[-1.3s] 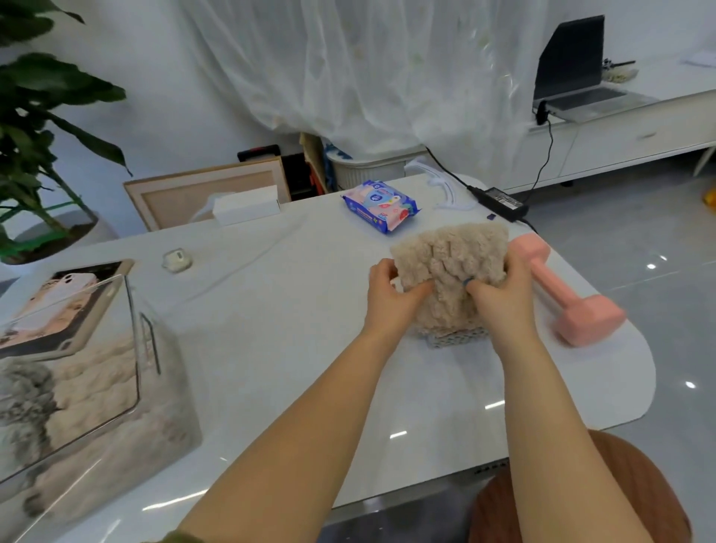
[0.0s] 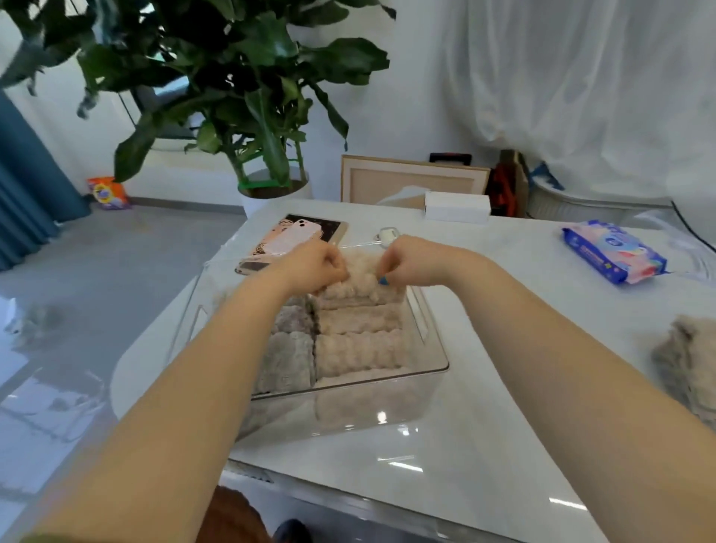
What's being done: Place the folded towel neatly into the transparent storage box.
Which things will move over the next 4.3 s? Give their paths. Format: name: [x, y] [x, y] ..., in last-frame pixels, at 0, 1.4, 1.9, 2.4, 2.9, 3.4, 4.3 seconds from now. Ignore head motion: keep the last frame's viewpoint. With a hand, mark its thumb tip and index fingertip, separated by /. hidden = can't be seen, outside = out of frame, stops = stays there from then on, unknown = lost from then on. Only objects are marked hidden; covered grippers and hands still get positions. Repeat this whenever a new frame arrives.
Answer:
folded beige towel: [696, 353] [696, 353] [696, 353] [704, 368] outside [503, 305] [359, 314]
left hand: [347, 271]/[343, 279] [406, 287]/[414, 280] [614, 366]/[631, 370] outside/[703, 367] outside [498, 296]/[520, 280] [339, 321]/[334, 283]
right hand: [390, 280]/[389, 290] [519, 322]/[473, 314] outside outside outside [595, 326]/[606, 300] [370, 300]/[365, 289]

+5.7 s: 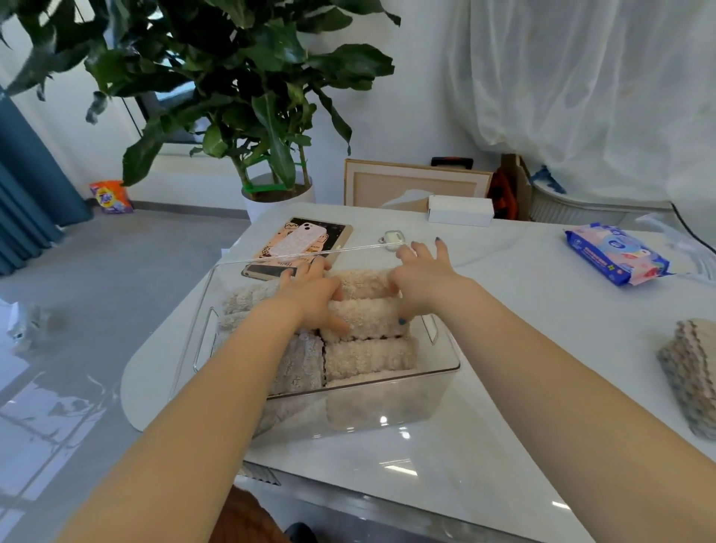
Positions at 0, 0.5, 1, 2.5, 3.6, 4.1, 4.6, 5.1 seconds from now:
folded beige towel: [699, 353] [699, 353] [665, 358] [383, 318] [366, 346] [355, 340] stops
folded beige towel: hidden hidden hidden outside outside outside [707, 378] outside
left hand: [352, 327]/[340, 299] [453, 284]/[458, 291] outside/[699, 371] [370, 305]/[370, 319] [345, 341]/[344, 339] [519, 299]/[534, 301] outside outside
right hand: [403, 312]/[396, 289] [538, 317]/[524, 314] outside [432, 295]/[436, 306] [424, 324]/[410, 329] [681, 355]/[626, 352] outside outside

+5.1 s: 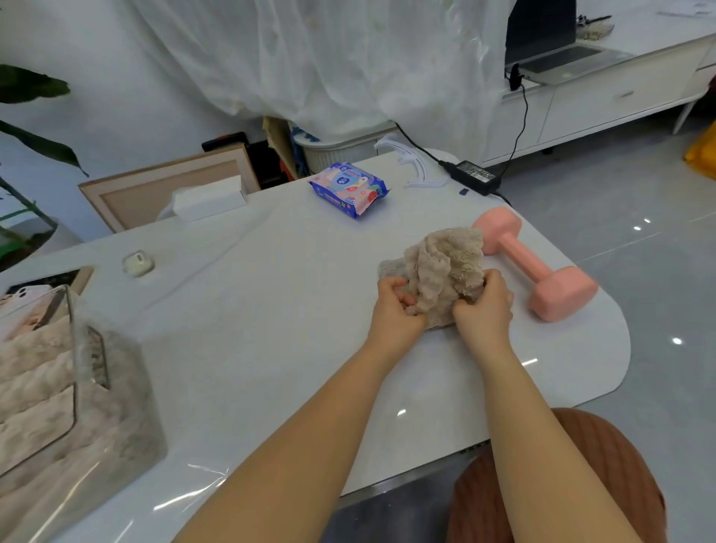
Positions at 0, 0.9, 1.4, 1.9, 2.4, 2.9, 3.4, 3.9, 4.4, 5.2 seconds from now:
folded beige towel: [445, 274] [327, 351] [300, 395] [285, 395] [35, 373] [47, 437] [42, 451] [33, 452] [23, 454] [23, 454]
folded gray towel: [394, 272] [394, 272] [394, 272] [394, 272] [394, 272] [394, 272] [394, 272] [394, 272] [423, 289] [356, 304]
left hand: [425, 314]/[410, 284] [308, 358]/[303, 335] [267, 406]/[250, 400] [245, 416]/[257, 398] outside [5, 485]/[10, 483] outside [56, 345]/[96, 335] [389, 325]/[384, 308] [326, 314]/[332, 291]
right hand: [463, 304]/[469, 286] [343, 360]/[349, 351] [299, 400]/[319, 400] [273, 416]/[271, 402] [17, 378]/outside [59, 432]/[28, 451] [54, 451]/[67, 455] [227, 290]/[202, 325] [461, 285]/[482, 270] [392, 315]/[376, 298]

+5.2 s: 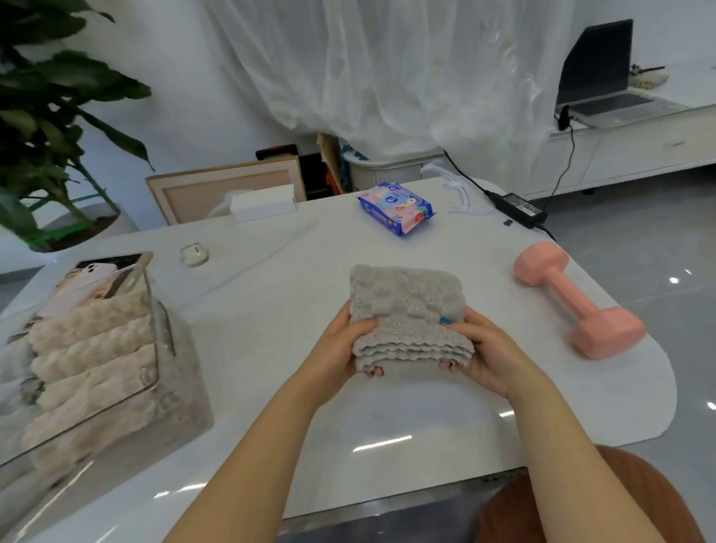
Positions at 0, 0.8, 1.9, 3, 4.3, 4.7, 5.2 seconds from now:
folded beige towel: [95, 416] [95, 416] [95, 416] [71, 422] [58, 425] stops
folded gray towel: [408, 316] outside outside outside stops
left hand: [380, 322]/[387, 301] outside outside [62, 437]/[68, 386] [1, 472]/outside outside [4, 474]/outside
right hand: [441, 331]/[427, 312] outside outside [114, 424]/[129, 397] [135, 387]/[54, 356] [7, 402]/[14, 315] [74, 429]/[61, 345]

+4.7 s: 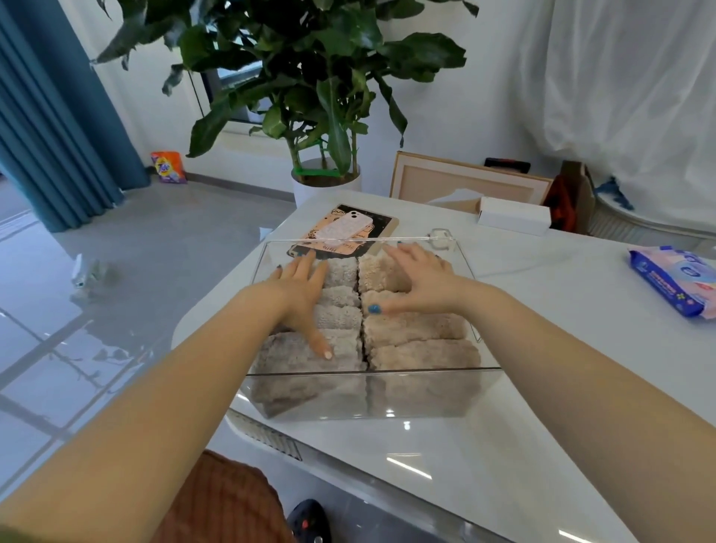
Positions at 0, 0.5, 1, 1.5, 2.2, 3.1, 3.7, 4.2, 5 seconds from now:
left hand: [327, 356]/[325, 258] [330, 363]/[321, 272] [255, 308]/[242, 296] [261, 289]/[261, 317] [337, 288]/[319, 266] [347, 303]/[341, 257] [314, 329]/[337, 300] [316, 373]/[341, 308] [341, 315]/[319, 292]
right hand: [373, 314]/[379, 244] [385, 357]/[379, 280] [471, 318]/[461, 285] [476, 319]/[463, 315] [398, 301]/[391, 267] [402, 310]/[394, 268] [437, 340]/[398, 307] [410, 375]/[400, 327] [429, 308]/[436, 297]

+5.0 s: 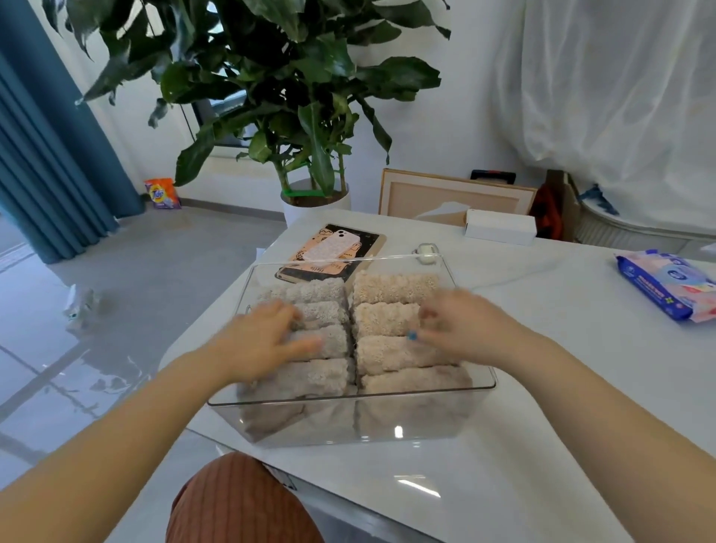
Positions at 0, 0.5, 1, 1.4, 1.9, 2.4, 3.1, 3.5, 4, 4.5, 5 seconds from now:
folded gray towel: [296, 381] [296, 381] [303, 372] [298, 404] [306, 406] [310, 411] stops
left hand: [321, 341]/[302, 316] [318, 316]/[296, 288] [281, 418]/[271, 377] [235, 428]/[267, 398] [256, 402]/[267, 393] [388, 402]/[389, 369] [344, 349]/[364, 346] [282, 385]/[308, 356] [312, 333]/[326, 312] [316, 309]/[322, 280] [229, 319]/[244, 352]
right hand: [410, 329]/[419, 317] [466, 326]/[462, 309] [315, 378]/[323, 365] [350, 394]/[336, 387] [348, 397]/[331, 390] [448, 373]/[423, 361] [436, 319]/[418, 332] [403, 369]/[376, 353] [408, 331]/[377, 308] [401, 319]/[365, 298] [452, 301]/[448, 336]

